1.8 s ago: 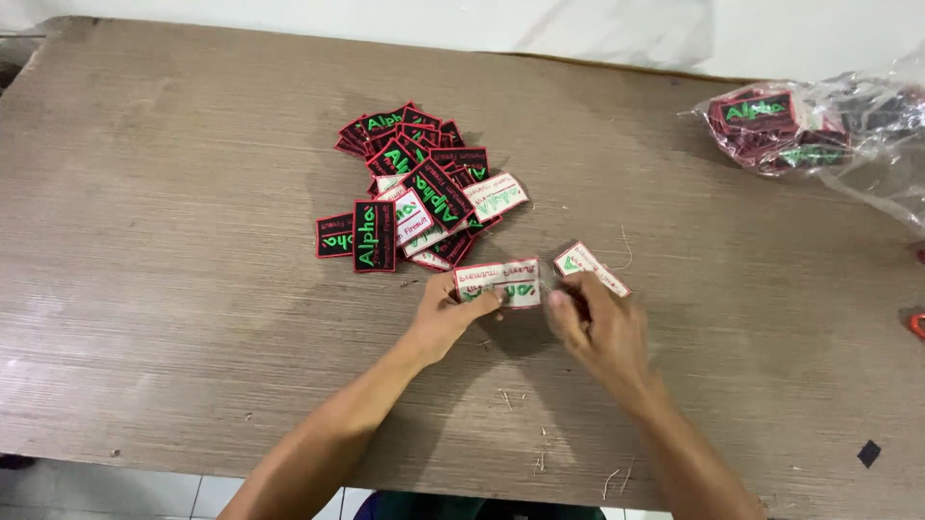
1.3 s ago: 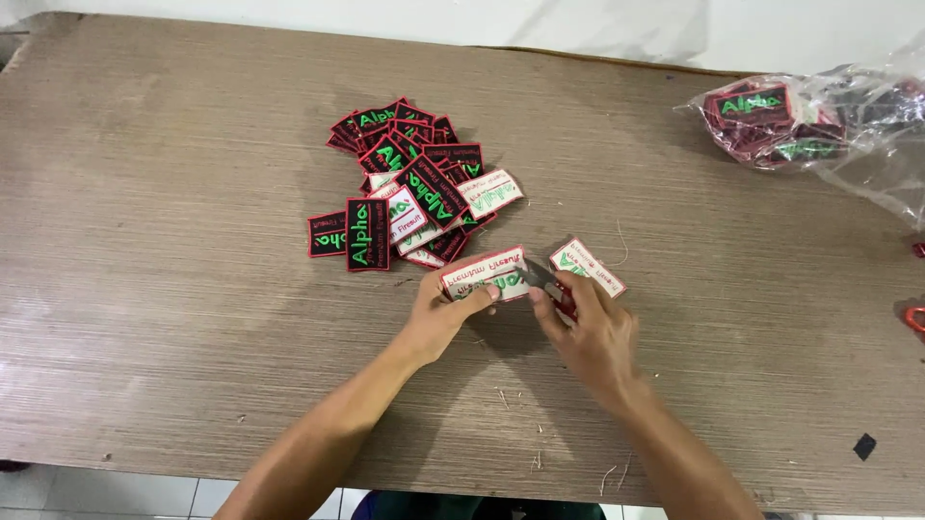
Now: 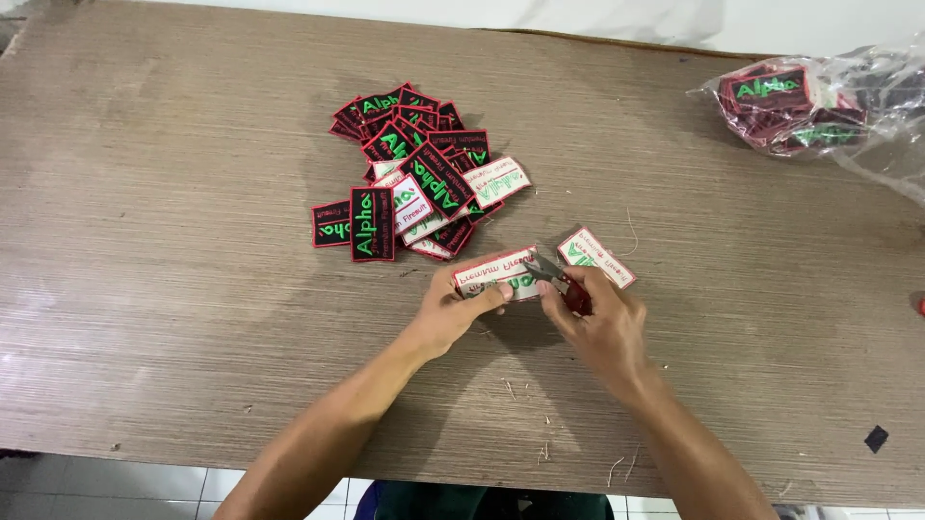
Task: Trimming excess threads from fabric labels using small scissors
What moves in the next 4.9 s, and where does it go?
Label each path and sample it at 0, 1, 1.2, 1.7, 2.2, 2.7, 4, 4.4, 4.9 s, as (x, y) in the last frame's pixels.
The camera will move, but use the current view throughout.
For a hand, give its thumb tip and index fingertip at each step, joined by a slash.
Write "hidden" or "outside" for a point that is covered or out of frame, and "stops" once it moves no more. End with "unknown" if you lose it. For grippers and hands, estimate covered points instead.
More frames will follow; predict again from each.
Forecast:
embroidered Alpha label: (497, 277) (500, 276) (500, 275) (498, 278) (501, 275) (507, 273) (512, 285) (520, 292) (518, 283)
red-handled thread snips: (561, 282) (565, 281) (564, 286) (564, 282) (561, 282) (552, 292) (548, 299) (582, 281) (575, 277)
left hand: (512, 289)/(511, 255) (513, 289)/(513, 254) (513, 287)/(514, 252) (514, 289)/(516, 253) (507, 286)/(508, 259) (508, 279)/(507, 247) (509, 282)/(493, 212) (513, 297)/(501, 233) (469, 245)/(484, 253)
right hand: (547, 287)/(567, 280) (549, 279)/(572, 279) (545, 286)/(567, 284) (548, 283)/(567, 281) (547, 281)/(565, 283) (538, 293)/(561, 296) (531, 294)/(556, 306) (552, 274)/(563, 284) (546, 277)/(551, 277)

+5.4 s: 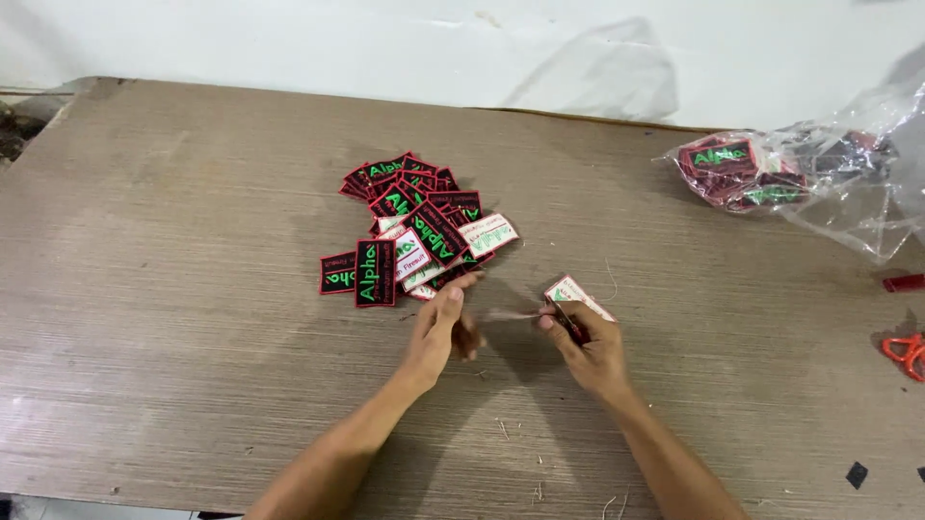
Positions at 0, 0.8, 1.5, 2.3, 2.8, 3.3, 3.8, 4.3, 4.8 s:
embroidered Alpha label: (513, 315) (509, 309) (509, 312) (505, 295) (502, 293) (504, 295) (495, 298) (499, 294) (469, 288)
red-handled thread snips: (568, 322) (566, 319) (575, 321) hidden hidden hidden (514, 283) (571, 248) (530, 270)
left hand: (455, 290)/(482, 282) (471, 293)/(479, 297) (492, 317)/(493, 306) (484, 300)/(487, 311) (483, 309)/(484, 291) (488, 308)/(490, 307) (492, 302)/(497, 291) (479, 300)/(482, 289) (489, 304)/(482, 286)
right hand: (543, 316)/(541, 313) (544, 313)/(545, 342) (563, 312)/(558, 318) unknown

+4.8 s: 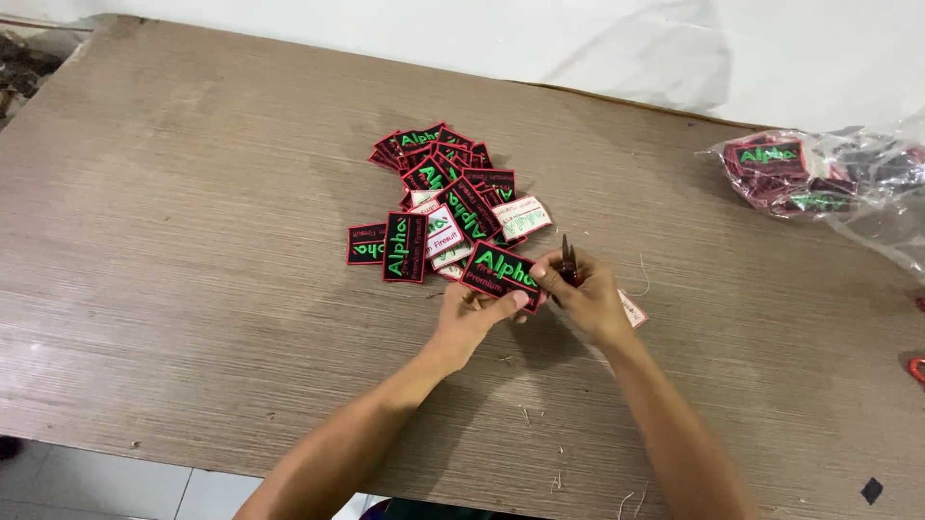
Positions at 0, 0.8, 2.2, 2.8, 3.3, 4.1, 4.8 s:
embroidered Alpha label: (504, 276) (494, 274) (496, 277) (494, 276) (498, 275) (518, 290) (533, 286)
red-handled thread snips: (569, 263) (558, 296) (558, 306) (565, 300) (560, 307) (579, 309) (589, 295)
left hand: (528, 296)/(520, 275) (515, 292)/(512, 289) (524, 295)/(507, 291) (520, 295)/(503, 295) (523, 297)/(505, 294) (510, 273)/(506, 275) (490, 260)/(488, 257)
right hand: (532, 261)/(536, 262) (543, 295)/(563, 289) (541, 302)/(563, 297) (550, 296)/(568, 292) (542, 302)/(562, 299) (554, 300)/(554, 306) (560, 294)/(568, 291)

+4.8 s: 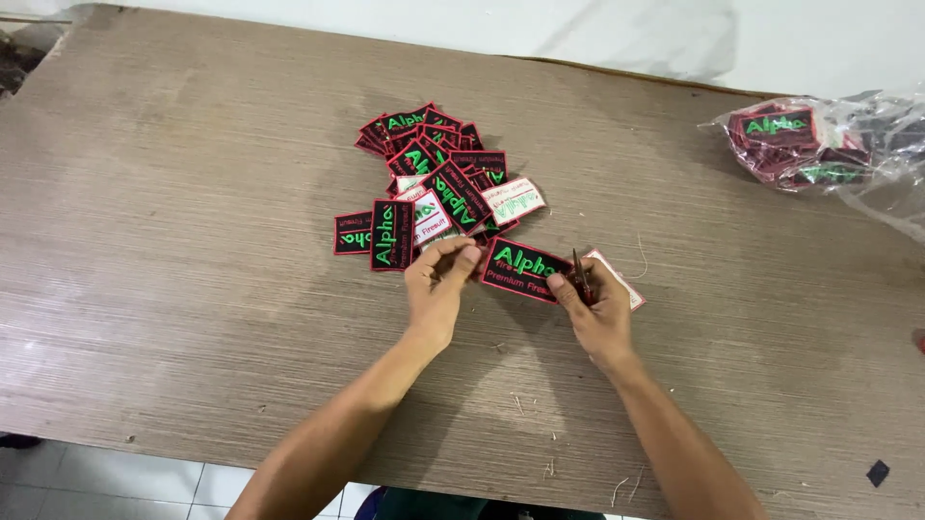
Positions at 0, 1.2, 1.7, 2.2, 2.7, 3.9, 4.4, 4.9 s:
embroidered Alpha label: (525, 272) (438, 200) (406, 213) stops
embroidered Alpha label: (613, 280) (599, 284) (598, 300) (583, 281) (596, 277) (550, 334) (542, 331) (526, 311)
red-handled thread snips: (582, 279) (630, 273) (631, 281) (626, 261) (643, 261) (627, 269) (615, 271) (570, 293)
left hand: (477, 247)/(475, 243) (439, 230)/(429, 216) (531, 313)/(520, 251) (569, 331)/(553, 269) (568, 419)/(590, 422) (542, 327)/(541, 316) (533, 324)/(534, 321) (522, 304)/(526, 282)
right hand: (552, 279)/(561, 276) (607, 262)/(617, 262) (595, 287)/(614, 280) (588, 256)/(602, 272) (607, 252)/(612, 271) (588, 260)/(582, 274) (587, 268)/(585, 280) (558, 298)/(578, 288)

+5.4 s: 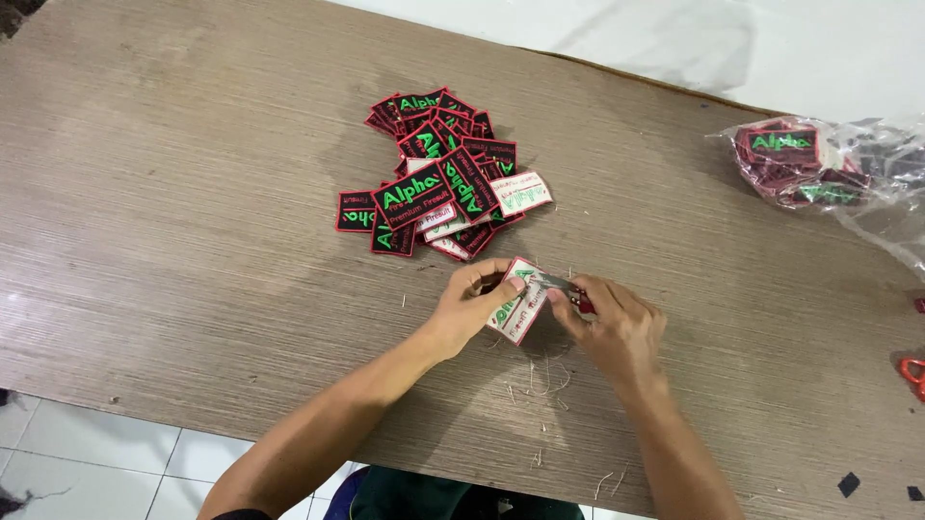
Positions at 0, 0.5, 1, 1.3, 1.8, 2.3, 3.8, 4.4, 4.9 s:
embroidered Alpha label: (517, 300) (512, 308) (513, 307) (517, 311) (515, 305) (515, 306) (520, 321) (524, 292) (528, 297)
red-handled thread snips: (568, 292) (569, 299) (568, 300) (570, 301) (571, 299) (574, 299) (577, 296) (595, 291) (591, 280)
left hand: (525, 284)/(527, 272) (526, 290)/(529, 291) (528, 286)/(527, 292) (527, 295)/(525, 303) (524, 283)/(524, 291) (527, 285)/(521, 297) (527, 300)/(523, 310) (527, 292)/(530, 272) (533, 291)/(541, 270)
right hand: (555, 292)/(576, 290) (546, 291)/(567, 291) (550, 293)/(567, 293) (547, 293)/(570, 293) (548, 292)/(573, 295) (549, 291)/(573, 295) (551, 292)/(558, 298) (561, 277)/(572, 276) (566, 277)/(561, 286)

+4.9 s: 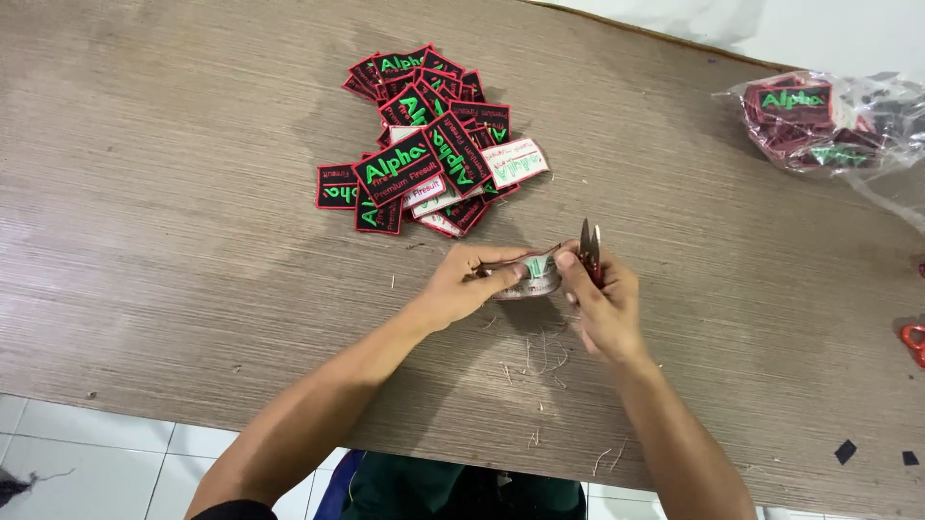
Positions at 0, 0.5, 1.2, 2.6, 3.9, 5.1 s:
embroidered Alpha label: (523, 274) (513, 275) (514, 276) (523, 251) (524, 260) (548, 262)
red-handled thread snips: (590, 256) (581, 272) (573, 270) (584, 271) (572, 274) (605, 255)
left hand: (529, 268)/(537, 245) (519, 272)/(524, 241) (523, 275)/(529, 233) (516, 256)/(518, 240) (517, 262)/(525, 229) (510, 243)/(519, 239)
right hand: (564, 253)/(558, 262) (554, 276)/(583, 260) (544, 287)/(552, 275) (565, 263)/(579, 261) (550, 271)/(573, 268) (561, 253)/(570, 252)

